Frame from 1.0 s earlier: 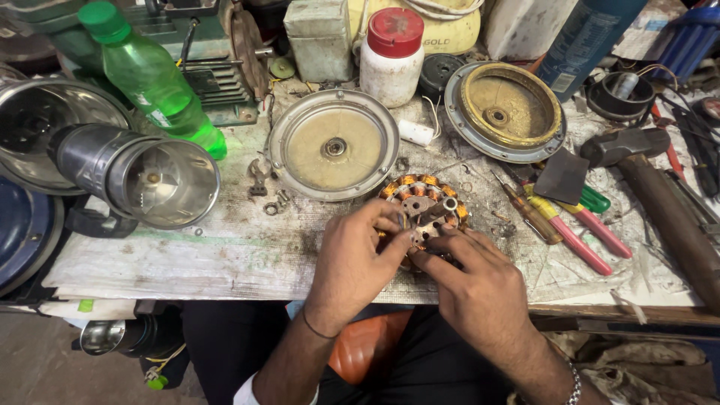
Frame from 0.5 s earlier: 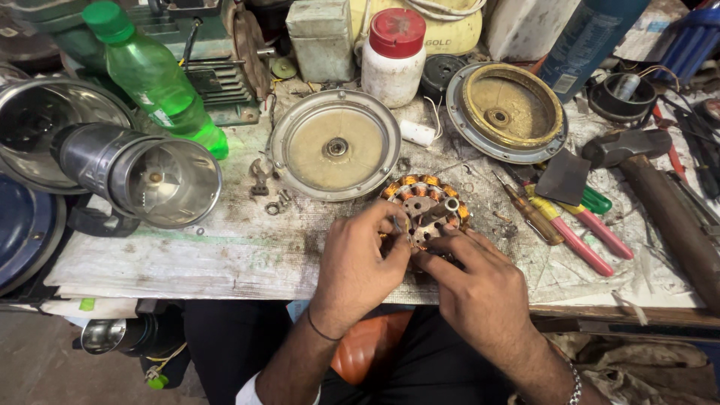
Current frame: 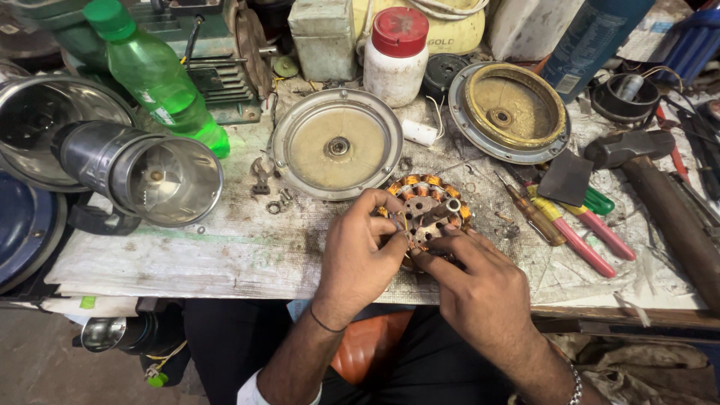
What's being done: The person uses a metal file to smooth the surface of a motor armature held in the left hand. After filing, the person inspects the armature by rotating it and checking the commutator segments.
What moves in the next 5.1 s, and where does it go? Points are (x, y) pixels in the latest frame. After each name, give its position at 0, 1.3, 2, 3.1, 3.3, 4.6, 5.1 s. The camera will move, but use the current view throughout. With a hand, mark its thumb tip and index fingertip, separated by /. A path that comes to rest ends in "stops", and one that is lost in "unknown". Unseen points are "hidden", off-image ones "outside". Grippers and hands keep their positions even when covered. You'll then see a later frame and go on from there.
left hand: (399, 235)/(398, 213) (416, 237)/(408, 210) (417, 238)/(415, 222) (414, 241)/(411, 222) (415, 237)/(412, 218) (419, 260)/(385, 176) (419, 275)/(402, 179)
right hand: (446, 272)/(423, 255) (438, 279)/(429, 253) (438, 289)/(425, 256) (435, 304)/(423, 259) (434, 303)/(424, 260) (459, 268)/(458, 247) (451, 264)/(450, 249)

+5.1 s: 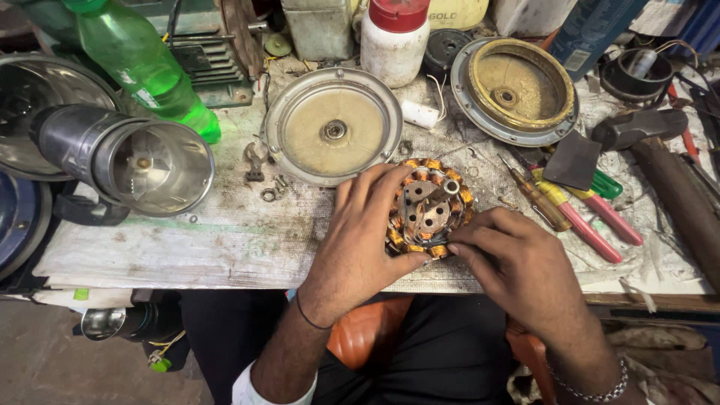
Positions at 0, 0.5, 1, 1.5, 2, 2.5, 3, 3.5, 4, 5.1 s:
left hand: (423, 266)/(405, 165) (414, 261)/(401, 166) (423, 253)/(404, 185) (417, 255)/(392, 159) (410, 256)/(376, 162) (396, 236)/(369, 182) (386, 217)/(368, 198) (409, 229)/(400, 187) (425, 234)/(421, 215) (440, 230)/(447, 220)
right hand: (456, 254)/(454, 239) (460, 232)/(452, 214) (458, 226)/(453, 205) (474, 210)/(475, 185) (482, 212)/(472, 183) (482, 216)/(474, 182) (481, 218)/(474, 179) (458, 230)/(463, 210) (442, 230)/(451, 211) (461, 241)/(460, 234)

